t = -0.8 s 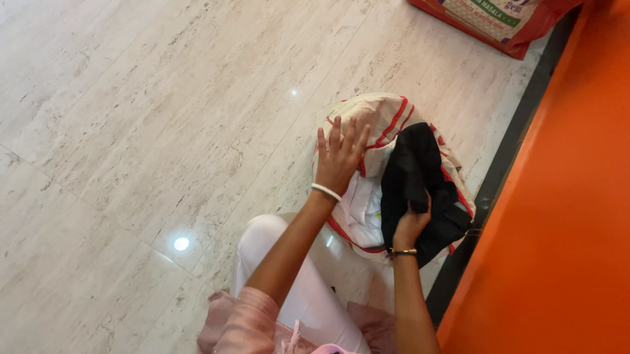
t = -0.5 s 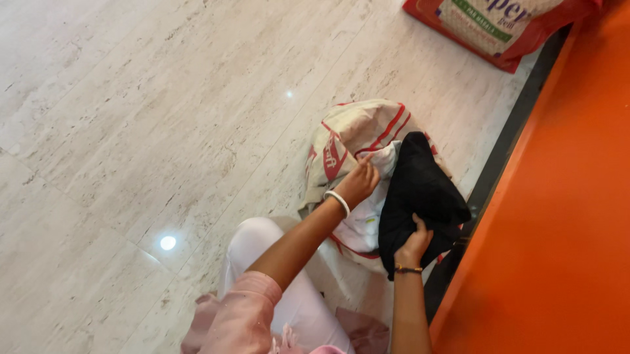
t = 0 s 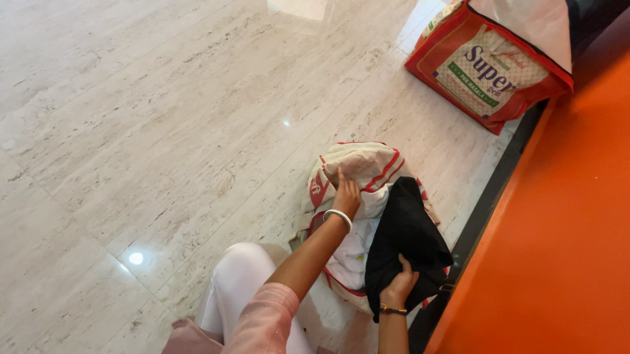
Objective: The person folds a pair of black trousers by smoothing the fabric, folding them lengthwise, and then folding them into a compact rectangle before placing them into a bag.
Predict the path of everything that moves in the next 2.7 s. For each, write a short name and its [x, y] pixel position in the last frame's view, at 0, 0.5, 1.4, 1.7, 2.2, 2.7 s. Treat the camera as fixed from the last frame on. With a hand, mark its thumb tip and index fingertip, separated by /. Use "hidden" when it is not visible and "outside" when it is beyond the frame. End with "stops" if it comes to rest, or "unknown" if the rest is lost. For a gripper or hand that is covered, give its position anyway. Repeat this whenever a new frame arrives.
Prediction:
folded black trousers: [406, 244] [404, 236] [362, 226] [364, 224] [381, 247] [335, 243]
cream cloth bag with red trim: [366, 216] [374, 216] [378, 203] [387, 217] [387, 241] [345, 225]
left hand: [353, 194]/[351, 181] [382, 171]/[379, 168] [368, 188]/[381, 170] [372, 305]/[371, 287] [363, 311]/[363, 305] outside
right hand: [402, 255]/[406, 254] [393, 256]/[403, 249] [375, 206]/[387, 195] [388, 204]/[405, 190] [401, 241]/[424, 232] [349, 259]/[374, 243]

